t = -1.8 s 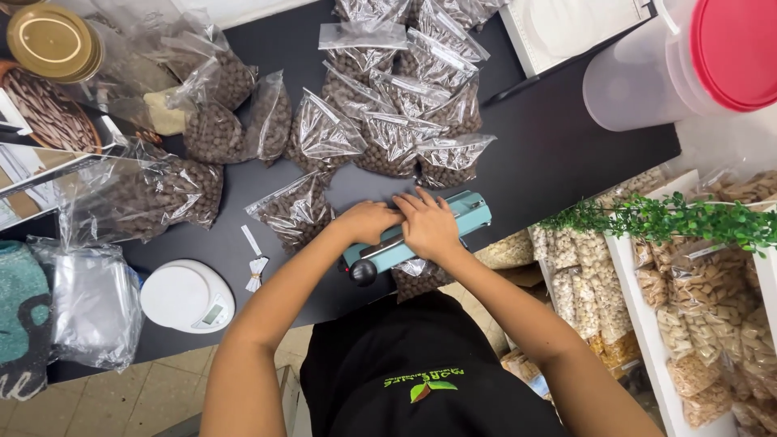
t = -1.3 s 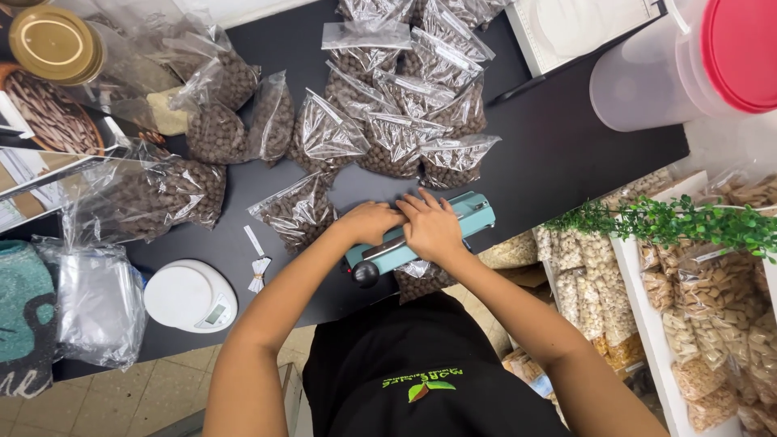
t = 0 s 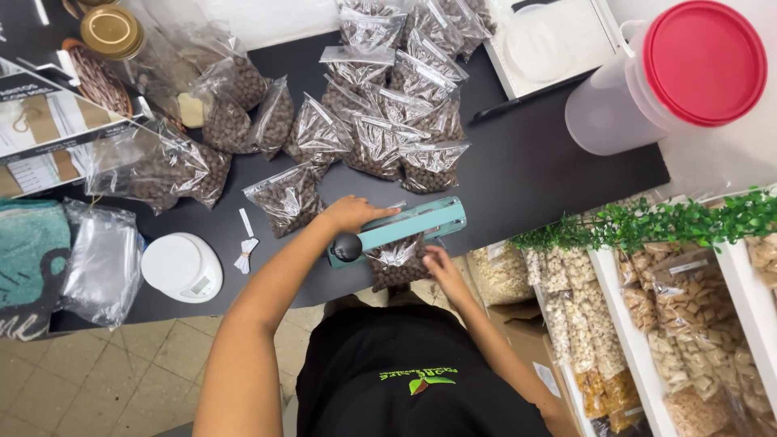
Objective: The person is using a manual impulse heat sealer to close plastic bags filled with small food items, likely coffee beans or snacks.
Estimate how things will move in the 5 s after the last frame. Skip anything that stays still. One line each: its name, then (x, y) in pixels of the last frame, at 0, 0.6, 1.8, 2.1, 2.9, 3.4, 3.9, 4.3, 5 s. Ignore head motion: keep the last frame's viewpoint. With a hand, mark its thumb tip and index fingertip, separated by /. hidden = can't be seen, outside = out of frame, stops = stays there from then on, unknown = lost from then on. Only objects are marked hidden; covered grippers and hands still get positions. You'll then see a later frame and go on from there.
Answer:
clear bag of brown cereal balls: (398, 263) (402, 265) (236, 277) (209, 295) (218, 293) (211, 298) (210, 299) (204, 296) (195, 297)
small white paper label strip: (245, 222) (245, 222) (245, 222) (247, 218) (253, 212) (250, 212) (253, 215) (195, 244) (190, 278)
left hand: (357, 226)/(396, 210) (323, 260)/(322, 245) (209, 295)/(209, 288) (190, 302)/(184, 295) (188, 306)/(195, 303) (193, 304)/(195, 293) (186, 313)/(194, 304) (190, 290)/(199, 284) (174, 298)/(186, 273)
right hand: (423, 256)/(423, 247) (413, 263)/(408, 253) (246, 234)/(235, 230) (248, 223)/(248, 208) (255, 207)/(250, 202) (252, 211)/(250, 211) (255, 216)/(249, 209) (198, 248)/(179, 245) (195, 282)/(200, 284)

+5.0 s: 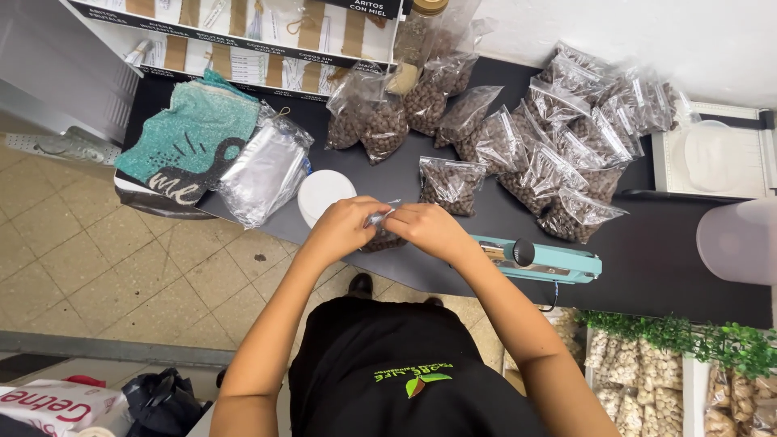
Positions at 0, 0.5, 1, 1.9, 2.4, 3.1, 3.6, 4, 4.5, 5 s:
clear bag of brown cereal balls: (384, 234) (383, 234) (380, 234) (388, 226) (395, 224) (393, 229) (393, 228) (394, 229) (381, 230) (388, 227)
small white paper label strip: (380, 216) (382, 215) (381, 215) (386, 218) (392, 222) (397, 215) stops
left hand: (370, 227)/(386, 211) (374, 224)/(390, 208) (374, 225)/(389, 209) (363, 226)/(367, 218) (375, 238)/(375, 220) (372, 214)/(371, 211) (368, 213)/(374, 211) (370, 213)/(378, 212) (365, 213)/(374, 212) (361, 211)/(372, 212)
right hand: (390, 221)/(391, 225) (401, 257)/(392, 229) (403, 246)/(392, 229) (413, 224)/(430, 200) (429, 219)/(420, 215) (422, 216)/(422, 212) (422, 214)/(426, 206) (420, 212)/(419, 204) (381, 212)/(381, 212) (434, 208)/(434, 207)

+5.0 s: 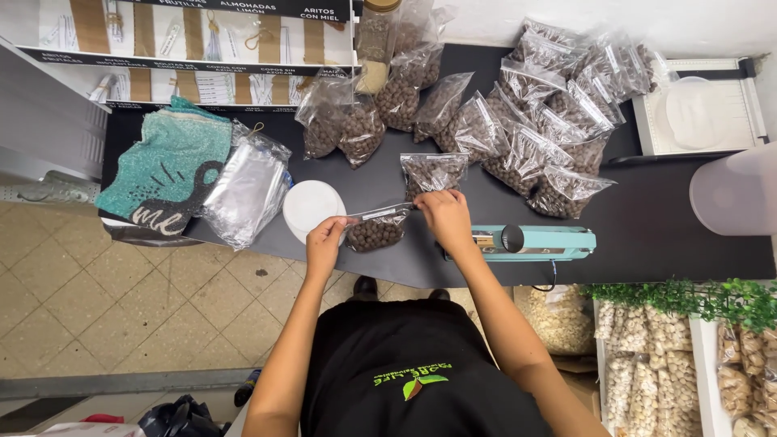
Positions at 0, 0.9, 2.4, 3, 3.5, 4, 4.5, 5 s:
clear bag of brown cereal balls: (374, 231) (382, 232) (424, 266) (486, 288) (509, 281) stops
small white paper label strip: (379, 214) (385, 215) (430, 252) hidden hidden hidden hidden hidden
left hand: (344, 219)/(356, 218) (373, 217)/(369, 219) (424, 246)/(429, 250) (486, 257)/(487, 250) (513, 211)/(528, 211) (527, 239)/(526, 231) (495, 239)/(506, 234) (494, 239)/(503, 233)
right hand: (418, 205)/(418, 204) (397, 210)/(395, 208) (444, 287)/(425, 226) (494, 304)/(489, 284) (520, 285)/(514, 276) (528, 280)/(520, 275) (527, 282)/(518, 277) (524, 285)/(516, 280)

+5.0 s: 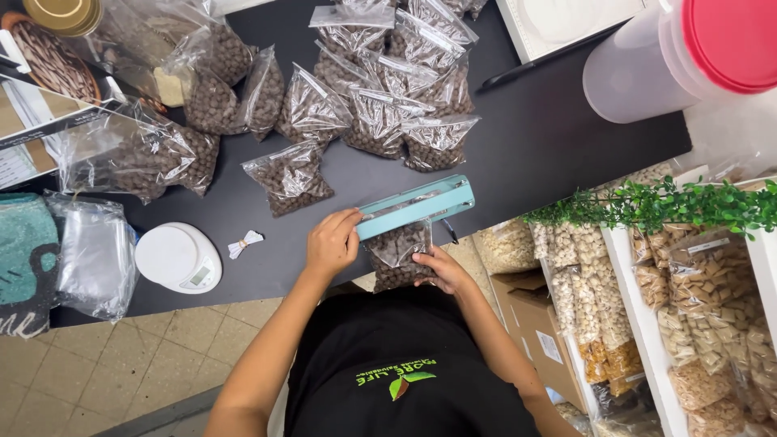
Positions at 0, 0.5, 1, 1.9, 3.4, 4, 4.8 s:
clear bag of brown cereal balls: (402, 255) (400, 256) (399, 257) (400, 248) (226, 174) (224, 186) (224, 186)
left hand: (352, 227)/(362, 216) (351, 229)/(360, 217) (350, 230)/(360, 218) (342, 234)/(340, 214) (217, 178)/(220, 183) (115, 143)/(73, 116) (134, 130)/(127, 145)
right hand: (410, 254)/(407, 249) (410, 255)/(406, 248) (410, 255)/(406, 248) (410, 245)/(409, 242) (370, 278)/(360, 266) (362, 276)/(354, 265) (385, 271)/(375, 257)

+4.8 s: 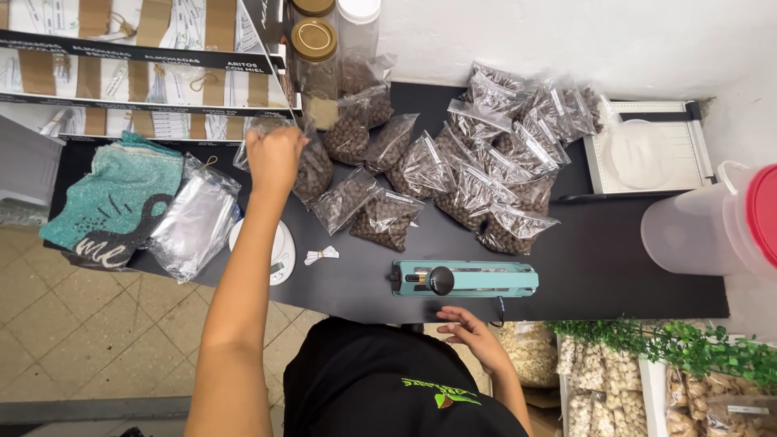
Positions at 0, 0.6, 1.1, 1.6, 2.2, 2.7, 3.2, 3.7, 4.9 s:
clear bag of brown cereal balls: (308, 168) (389, 226) (407, 226) (372, 250) (379, 284) (392, 288) (387, 291) (387, 295) (359, 262)
left hand: (307, 137)/(296, 145) (404, 194)/(405, 190) (413, 239)/(407, 209) (350, 236)/(365, 243) (368, 267)/(373, 267) (381, 267)/(389, 276) (372, 280)/(379, 287) (380, 285)/(389, 291) (336, 257)/(341, 255)
right hand: (450, 324)/(441, 310) (422, 267)/(428, 177) (465, 200)/(425, 208) (525, 206)/(497, 197) (455, 249)/(446, 243) (477, 242)/(467, 213) (498, 231)/(487, 226) (468, 251)/(466, 246) (413, 260)/(416, 258)

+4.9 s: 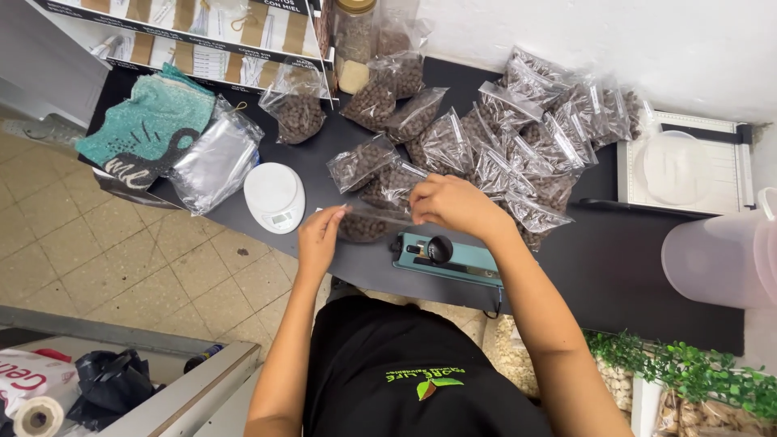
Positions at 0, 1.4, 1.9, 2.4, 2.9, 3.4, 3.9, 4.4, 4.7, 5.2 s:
clear bag of brown cereal balls: (365, 223) (434, 295) (416, 285) (420, 275) (429, 275) (453, 280) stops
left hand: (343, 209)/(349, 208) (400, 260)/(407, 263) (383, 253)/(393, 254) (386, 232)/(394, 236) (421, 233)/(425, 236) (439, 228)/(438, 232) (440, 229)/(440, 215) (441, 237)/(446, 238) (439, 233)/(447, 229) (436, 235)/(441, 238)
right hand: (417, 223)/(421, 221) (513, 303)/(505, 306) (494, 246)/(484, 228) (427, 229)/(423, 238) (478, 245)/(474, 223) (493, 232)/(493, 227) (486, 223)/(488, 218) (497, 232)/(497, 223) (497, 248)/(498, 227) (493, 248)/(493, 229)

